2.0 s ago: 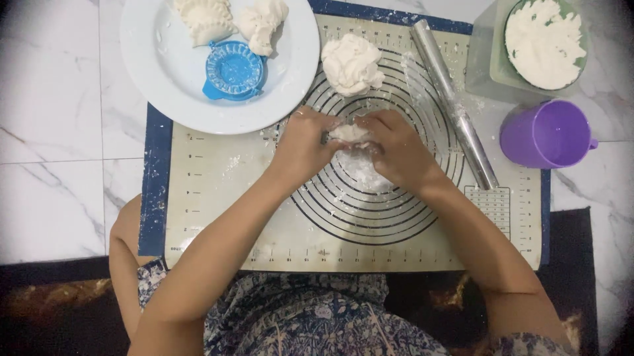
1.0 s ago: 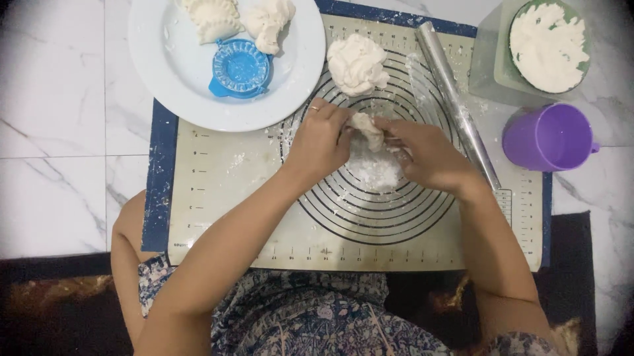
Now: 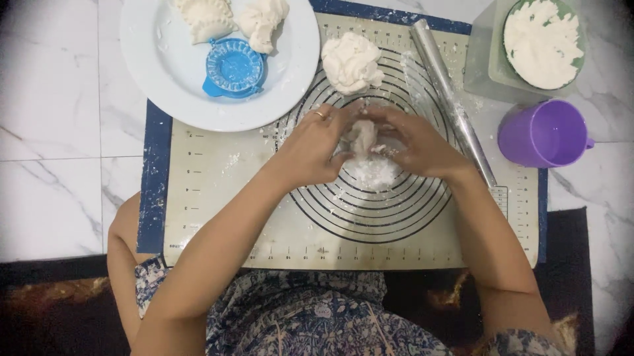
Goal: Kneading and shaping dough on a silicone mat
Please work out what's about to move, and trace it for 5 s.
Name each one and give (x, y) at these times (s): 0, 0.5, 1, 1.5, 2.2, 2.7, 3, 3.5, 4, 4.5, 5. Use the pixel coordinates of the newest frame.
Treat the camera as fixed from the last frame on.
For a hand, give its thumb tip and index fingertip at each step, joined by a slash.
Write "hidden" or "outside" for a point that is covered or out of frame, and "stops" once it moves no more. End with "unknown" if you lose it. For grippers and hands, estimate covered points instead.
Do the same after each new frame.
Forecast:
small piece of white dough: (363, 137) (360, 140) (354, 130) (361, 129) (353, 143) (350, 137) (352, 126) (351, 134) (352, 129) (354, 120) (354, 123)
left hand: (349, 159)/(350, 114) (350, 162)/(349, 124) (347, 143)/(349, 115) (352, 140)/(348, 102) (346, 160)/(348, 123) (340, 145)/(340, 117) (344, 130)/(340, 98) (345, 149)/(342, 120) (336, 136)/(339, 119) (334, 126)/(336, 120) (334, 126)/(340, 108)
right hand: (373, 152)/(364, 114) (371, 153)/(363, 122) (372, 136)/(357, 111) (384, 124)/(366, 100) (359, 160)/(358, 133) (367, 151)/(345, 126) (367, 137)/(351, 118) (359, 147)/(360, 125) (361, 139)/(350, 115) (370, 133)/(355, 112) (386, 140)/(358, 109)

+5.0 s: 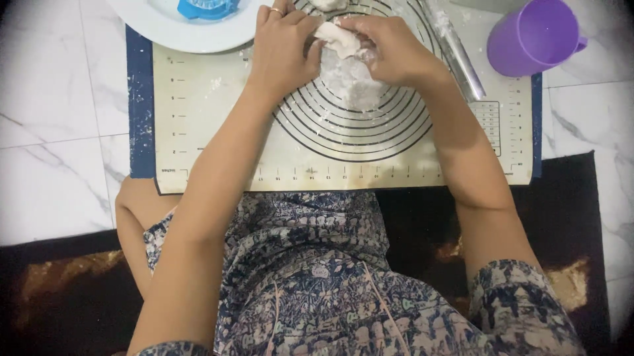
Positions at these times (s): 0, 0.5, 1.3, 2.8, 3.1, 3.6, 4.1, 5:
small piece of white dough: (338, 39) (328, 44) (335, 30) (335, 57) (330, 56) (324, 69) (318, 27) (336, 72)
left hand: (317, 43)/(321, 20) (313, 66)/(319, 19) (317, 43)/(322, 16) (339, 80)/(329, 39) (333, 78)/(319, 6) (292, 31)/outside (292, 26)/outside (339, 93)/(338, 56)
right hand: (373, 57)/(341, 21) (353, 66)/(346, 12) (351, 42)/(334, 17) (346, 42)/(355, 31) (336, 76)/(330, 32) (330, 84)/(318, 60) (330, 49)/(320, 15) (388, 40)/(390, 20)

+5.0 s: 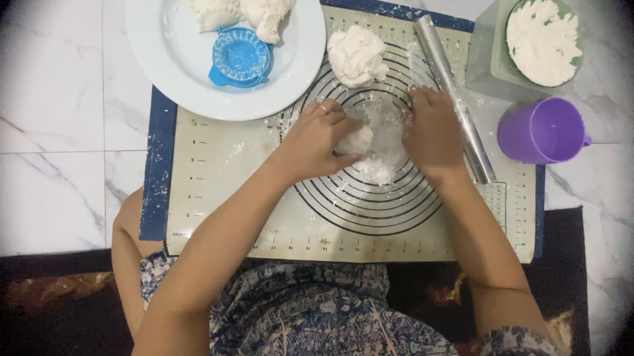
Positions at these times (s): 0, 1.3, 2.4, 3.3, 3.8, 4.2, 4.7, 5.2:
small piece of white dough: (356, 140) (326, 95) (314, 89) (298, 83) (317, 92) (319, 95) (329, 97) (340, 104)
clear plastic knife: (419, 73) (388, 106) (354, 167) (315, 135) (410, 117) (389, 144) (379, 110) (356, 102)
left hand: (357, 160)/(359, 125) (345, 101)/(323, 78) (322, 98)/(311, 66) (309, 88)/(293, 60) (327, 99)/(317, 70) (328, 103)/(319, 73) (326, 92)/(328, 80) (335, 113)/(345, 96)
right hand: (408, 112)/(411, 92) (405, 107)/(404, 103) (376, 161)/(360, 152) (334, 123)/(327, 127) (431, 133)/(427, 119) (406, 149)/(402, 140) (400, 123)/(393, 119) (366, 111)/(356, 108)

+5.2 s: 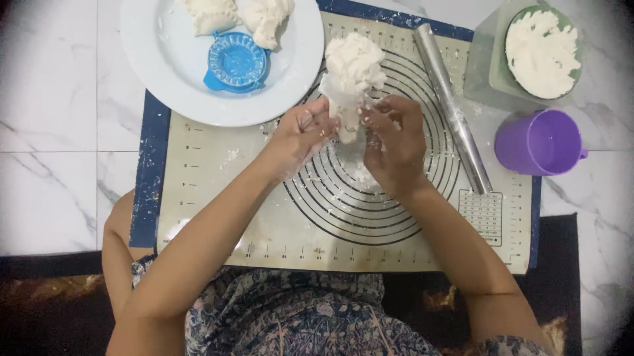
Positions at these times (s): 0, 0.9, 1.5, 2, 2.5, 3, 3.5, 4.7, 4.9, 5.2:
small piece of white dough: (344, 111) (314, 88) (346, 119) (322, 91) (338, 104) (354, 127) (354, 125) (356, 117) stops
left hand: (339, 120)/(349, 102) (306, 94)/(319, 69) (335, 122)/(347, 103) (314, 99)/(323, 72) (334, 125)/(337, 91) (343, 148)/(354, 123) (346, 145)/(351, 132) (346, 148)/(324, 151) (347, 148)/(357, 112) (344, 150)/(349, 122)
right hand: (370, 119)/(360, 116) (375, 125)/(371, 126) (375, 124)/(382, 124) (390, 123)/(390, 121) (379, 127)/(384, 115) (373, 137)/(384, 128) (385, 124)/(387, 121) (369, 140)/(378, 141) (363, 136)/(375, 140) (364, 137)/(374, 142)

